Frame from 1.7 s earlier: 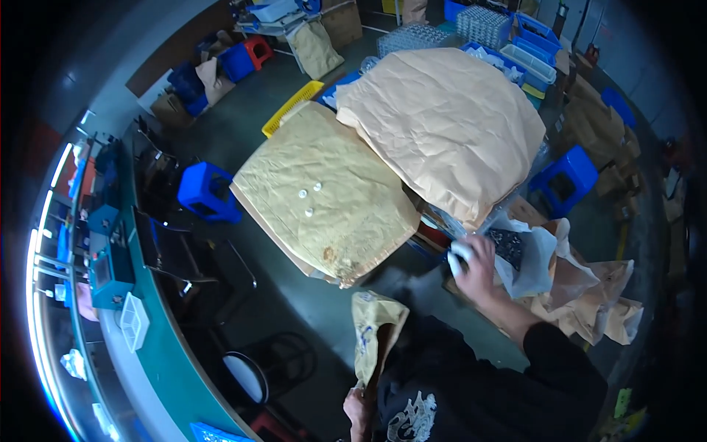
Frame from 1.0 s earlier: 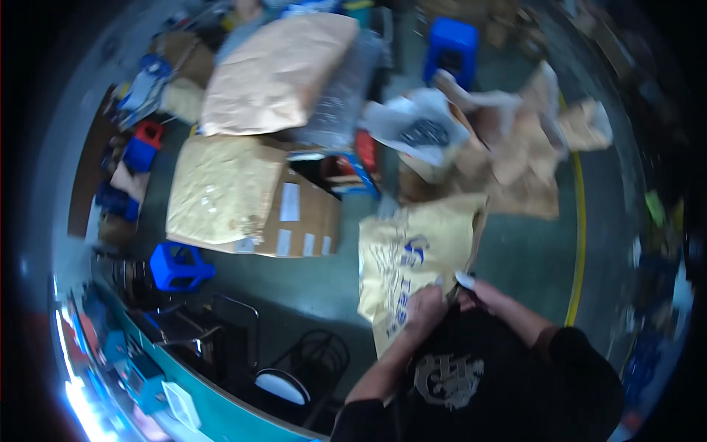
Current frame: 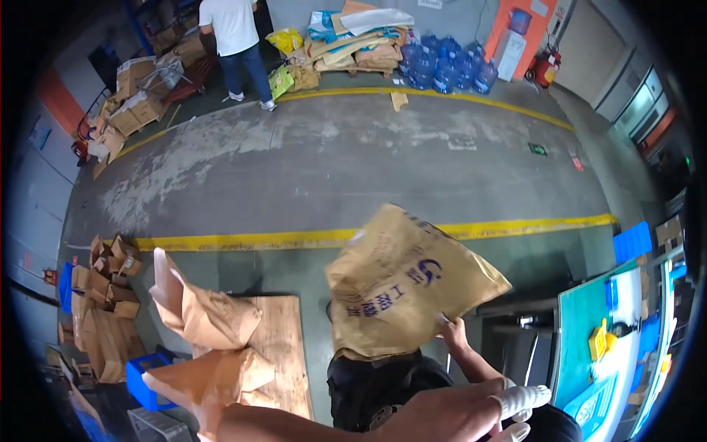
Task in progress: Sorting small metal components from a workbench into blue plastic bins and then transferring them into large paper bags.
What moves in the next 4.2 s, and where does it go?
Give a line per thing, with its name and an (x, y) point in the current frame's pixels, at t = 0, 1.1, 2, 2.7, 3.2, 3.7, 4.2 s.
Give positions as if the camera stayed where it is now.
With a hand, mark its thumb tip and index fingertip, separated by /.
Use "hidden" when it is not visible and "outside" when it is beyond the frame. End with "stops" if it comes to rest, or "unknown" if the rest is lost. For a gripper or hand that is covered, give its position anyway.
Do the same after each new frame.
tan paper sack with blue print: (407, 283) (417, 188) (424, 54) (349, 19) (364, 43) (386, 57) (386, 57)
left hand: (511, 433)/(525, 398) outside outside (342, 21)/(342, 24) (343, 46)/(339, 49) (358, 54)/(363, 55) (391, 47)/(394, 49)
right hand: (440, 314)/(436, 312) (444, 158)/(437, 158) (442, 14)/(444, 15) outside (365, 46)/(364, 51) (326, 67)/(321, 71) (316, 87)/(317, 91)

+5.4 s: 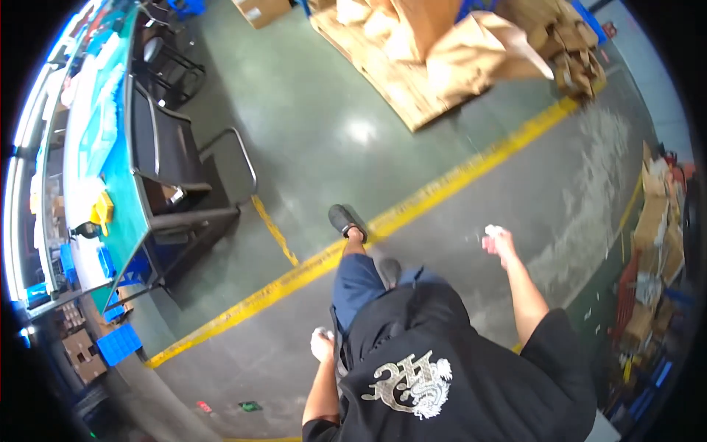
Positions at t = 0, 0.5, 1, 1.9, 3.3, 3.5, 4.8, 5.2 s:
plain brown paper bag: hidden outside outside outside hidden hidden (160, 6) (165, 14)
left hand: (328, 331)/(324, 330) (250, 167)/(246, 168) (232, 112)/(231, 122) (202, 58)/(201, 63) (216, 37)/(216, 41) (172, 37)/(177, 38) (137, 32)/(138, 32) (146, 37)/(147, 37)
right hand: (489, 232)/(485, 232) (405, 168)/(405, 174) (350, 33)/(350, 38) outside unknown

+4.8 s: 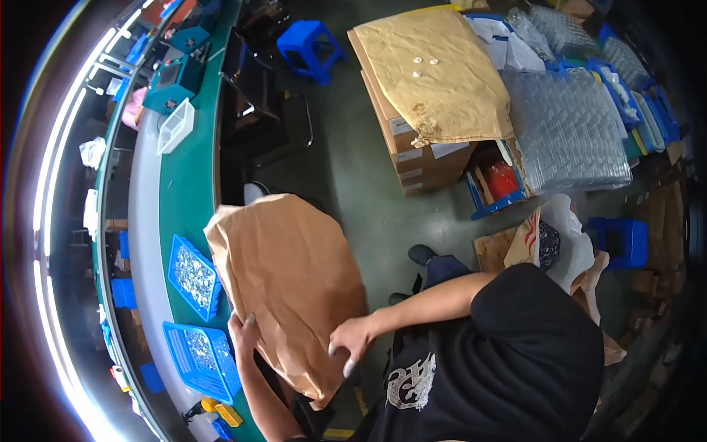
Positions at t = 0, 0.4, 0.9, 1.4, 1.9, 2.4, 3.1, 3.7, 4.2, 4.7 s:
plain brown paper bag: (289, 287) (318, 329) (347, 341) (342, 350) (325, 363) (340, 351) (312, 344) (298, 344) (310, 340) (288, 355)
left hand: (249, 314)/(251, 310) (300, 406)/(295, 389) (334, 413)/(322, 402) (339, 420)/(326, 412) (343, 434)/outside (349, 367)/(354, 357) (328, 354)/(336, 346) (334, 351)/(340, 345) (312, 361)/(319, 354) (305, 362)/(311, 355)
right hand: (345, 369)/(329, 350) (293, 217)/(280, 207) (308, 247)/(312, 254) (312, 271)/(310, 270) (284, 332)/(285, 330) (354, 349)/(356, 350) (295, 366)/(290, 362) (261, 367)/(256, 368) (324, 335)/(327, 340) (207, 336)/(210, 336)

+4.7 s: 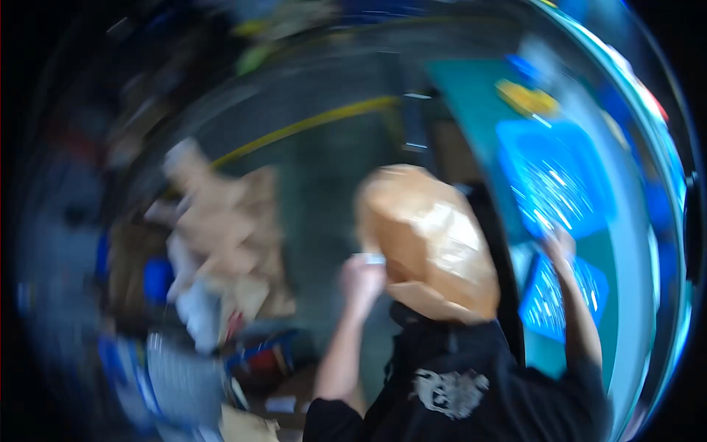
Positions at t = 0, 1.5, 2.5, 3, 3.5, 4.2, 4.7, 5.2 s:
plain brown paper bag: (425, 243) (449, 270) (429, 270) (442, 261) (438, 236) (435, 233) (439, 241) (441, 227)
large blue basket of metal parts: (552, 177) (552, 177) (553, 190) (544, 246) (542, 255) (529, 252) stops
small blue basket of metal parts: (561, 296) (576, 345) (592, 342) stops
left hand: (381, 258)/(379, 265) (402, 288)/(397, 300) (384, 297)/(380, 308) (427, 283)/(419, 291) (451, 264)/(442, 275) (459, 290)/(456, 297) (449, 310)/(447, 312) (470, 305)/(472, 306)
right hand: (543, 239)/(540, 236) (532, 365)/(534, 361) (572, 229)/(570, 233) (530, 294)/(521, 295) (548, 206)/(546, 205) (464, 190)/(464, 184) (456, 191)/(455, 190) (493, 175)/(485, 176)

